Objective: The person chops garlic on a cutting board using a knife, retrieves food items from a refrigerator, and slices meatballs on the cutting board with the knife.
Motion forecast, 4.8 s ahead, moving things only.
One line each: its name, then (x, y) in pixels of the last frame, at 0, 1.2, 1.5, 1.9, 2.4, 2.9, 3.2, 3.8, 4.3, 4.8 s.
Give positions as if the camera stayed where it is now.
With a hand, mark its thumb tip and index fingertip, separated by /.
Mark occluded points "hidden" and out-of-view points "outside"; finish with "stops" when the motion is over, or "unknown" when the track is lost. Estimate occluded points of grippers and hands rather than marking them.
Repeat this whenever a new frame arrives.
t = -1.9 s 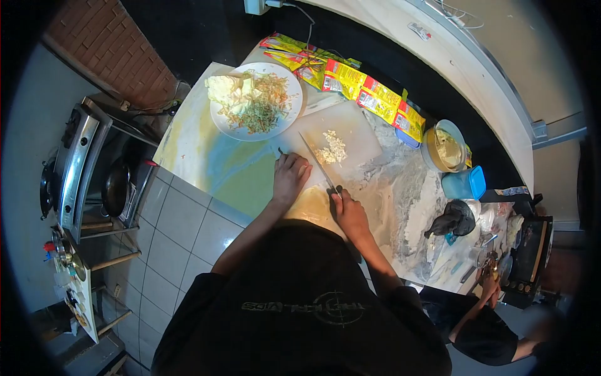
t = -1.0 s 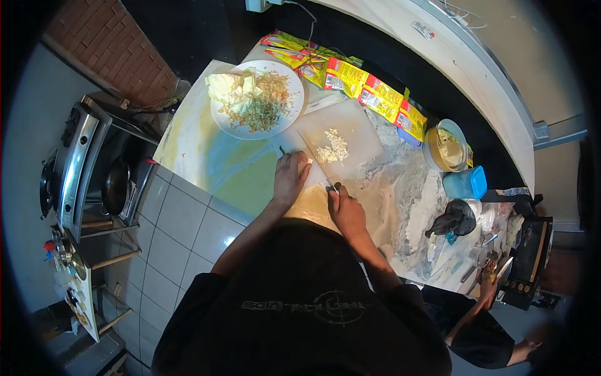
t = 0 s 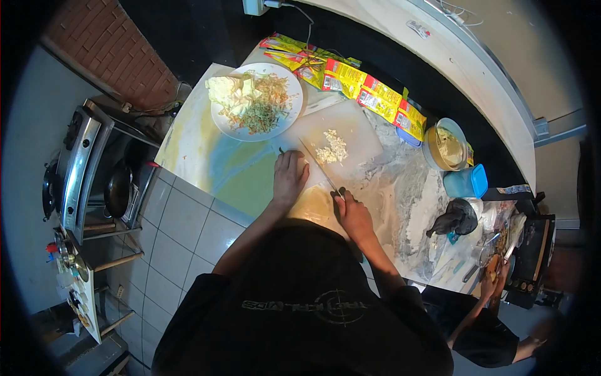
kitchen knife with black handle: (323, 171) (324, 170) (321, 174) (319, 175) (323, 177) (322, 179) (318, 180) (320, 183) (333, 167) (338, 157)
left hand: (307, 164)/(302, 155) (306, 164)/(303, 159) (306, 164)/(304, 159) (306, 164)/(304, 159) (306, 163)/(303, 159) (305, 164)/(302, 161) (304, 163)/(301, 159) (302, 169)/(293, 155) (301, 176)/(288, 155) (297, 180)/(280, 153)
right hand: (337, 196)/(345, 190) (338, 197)/(343, 192) (335, 198)/(338, 192) (332, 198)/(338, 194) (338, 200)/(341, 196) (336, 201)/(337, 196) (332, 203)/(340, 198) (336, 204)/(338, 201) (342, 189)/(344, 190) (345, 193)/(350, 196)

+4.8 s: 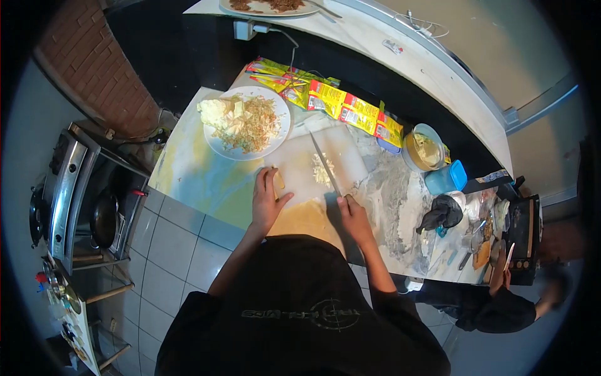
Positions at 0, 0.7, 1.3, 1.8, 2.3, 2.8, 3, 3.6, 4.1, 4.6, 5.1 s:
kitchen knife with black handle: (328, 169) (324, 196) (334, 195) (352, 184) (347, 176) (347, 176) (347, 176) (347, 176) hidden hidden hidden
left hand: (292, 194)/(275, 168) (327, 187)/(309, 146) (313, 166)/(299, 136) (302, 168)/(300, 158) (294, 185)/(288, 170) (304, 234)/(304, 195) (322, 236)/(328, 204) (362, 340)/(360, 342) outside outside outside
right hand: (339, 200)/(343, 203) (339, 216)/(348, 213) (353, 216)/(361, 210) (361, 207)/(366, 203) (345, 195)/(353, 183) (319, 184)/(317, 167) (327, 197)/(296, 183) (365, 358)/(358, 346) outside outside outside

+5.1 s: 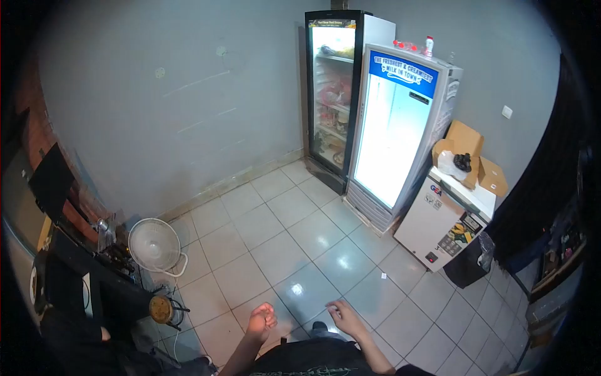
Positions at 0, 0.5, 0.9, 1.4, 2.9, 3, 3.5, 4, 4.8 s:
black-framed glass refrigerator door: (332, 102) (332, 102) (332, 102) (332, 102) (339, 84) (338, 82) (337, 76) (336, 95) (345, 98)
left hand: (270, 312)/(270, 309) (254, 219)/(255, 218) (261, 137)/(265, 132) (267, 117)/(270, 116) (309, 80)/(310, 80) (305, 80)/(307, 81) (290, 85)/(294, 87) (304, 81)/(305, 81) (323, 74)/(323, 74)
right hand: (332, 306)/(329, 302) (292, 198)/(290, 198) (299, 150)/(299, 152) (288, 102)/(289, 106) (297, 90)/(297, 92) (296, 87)/(298, 87) (286, 82)/(290, 79) (286, 82)/(285, 84) (359, 94)/(364, 92)

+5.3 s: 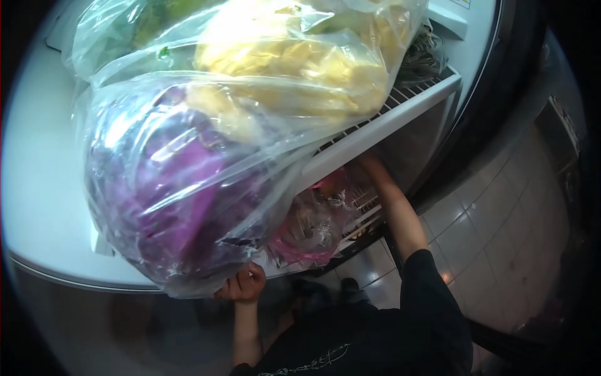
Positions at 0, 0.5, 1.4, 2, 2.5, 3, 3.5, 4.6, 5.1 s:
clear packet of white enoki mushrooms: hidden (360, 222) (307, 266) (292, 275) (276, 289) (280, 291) (291, 289) (322, 298) (333, 333)
left hand: (244, 259)/(245, 257) (296, 261)/(287, 251) (310, 262)/(310, 255) (308, 278)/(304, 264) (283, 286)/(286, 276) (286, 285)/(290, 280) (300, 283)/(298, 277) (315, 294)/(315, 285) (337, 332)/(335, 316)
right hand: (331, 138)/(337, 124) (359, 226)/(355, 223) (328, 277)/(328, 261) (315, 303)/(315, 287) (320, 284)/(319, 273) (337, 268)/(335, 259) (342, 269)/(341, 257) (328, 296)/(322, 288) (338, 324)/(339, 318)

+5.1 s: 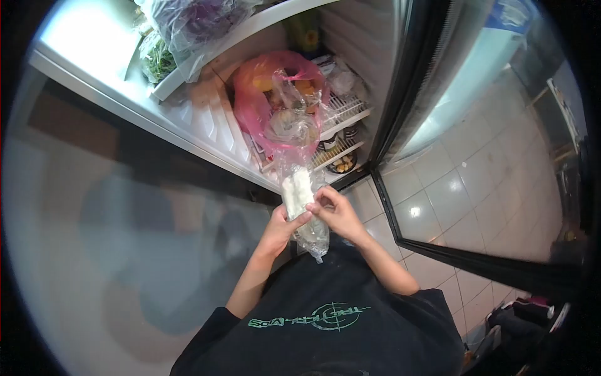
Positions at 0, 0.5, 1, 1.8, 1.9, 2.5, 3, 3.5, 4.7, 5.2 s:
black-framed glass refrigerator door: (474, 155) (496, 143) (492, 127) (436, 157) (396, 163) (318, 145) (312, 121) (312, 121) hidden hidden
clear packet of white enoki mushrooms: (302, 205) (293, 272) (272, 318) outside outside outside (246, 350) (432, 289) (567, 200) (575, 197)
left hand: (308, 212)/(308, 200) (297, 262)/(299, 252) (281, 297)/(277, 298) (250, 356)/(251, 354) (243, 355)/(246, 355) (234, 354)/(238, 355) (248, 329)/(249, 329) (430, 269)/(423, 267) (564, 198)/(559, 198) (572, 200)/(569, 199)
right hand: (309, 203)/(311, 199) (441, 284)/(443, 279) (511, 276)/(517, 256) (370, 305)/(395, 307) (343, 305)/(360, 321) (253, 223)/(223, 221) (298, 264)/(292, 251) (440, 292)/(439, 291) (564, 210)/(561, 208) (573, 204)/(570, 205)

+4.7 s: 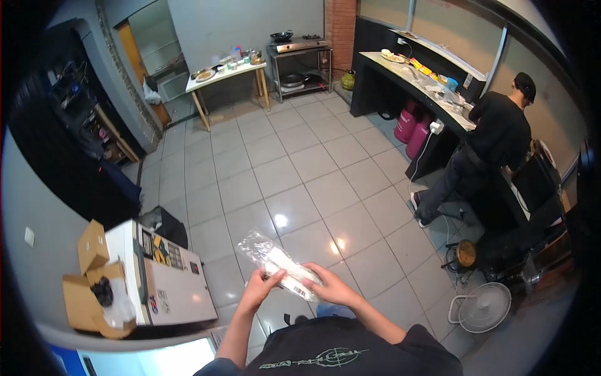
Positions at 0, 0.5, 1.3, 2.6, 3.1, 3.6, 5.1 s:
clear packet of white enoki mushrooms: (285, 271) (294, 175) (309, 86) (384, 69) (423, 79) (427, 82) (427, 82)
left hand: (282, 270)/(283, 268) (299, 170)/(297, 173) (310, 86)/(311, 88) (365, 53)/(366, 56) (388, 61)/(389, 63) (393, 70)/(394, 66) (395, 69)/(397, 64)
right hand: (302, 281)/(300, 270) (305, 170)/(306, 173) (313, 82)/(317, 85) (383, 66)/(385, 67) (422, 76)/(424, 79) (418, 73)/(420, 73) (405, 72)/(406, 73)

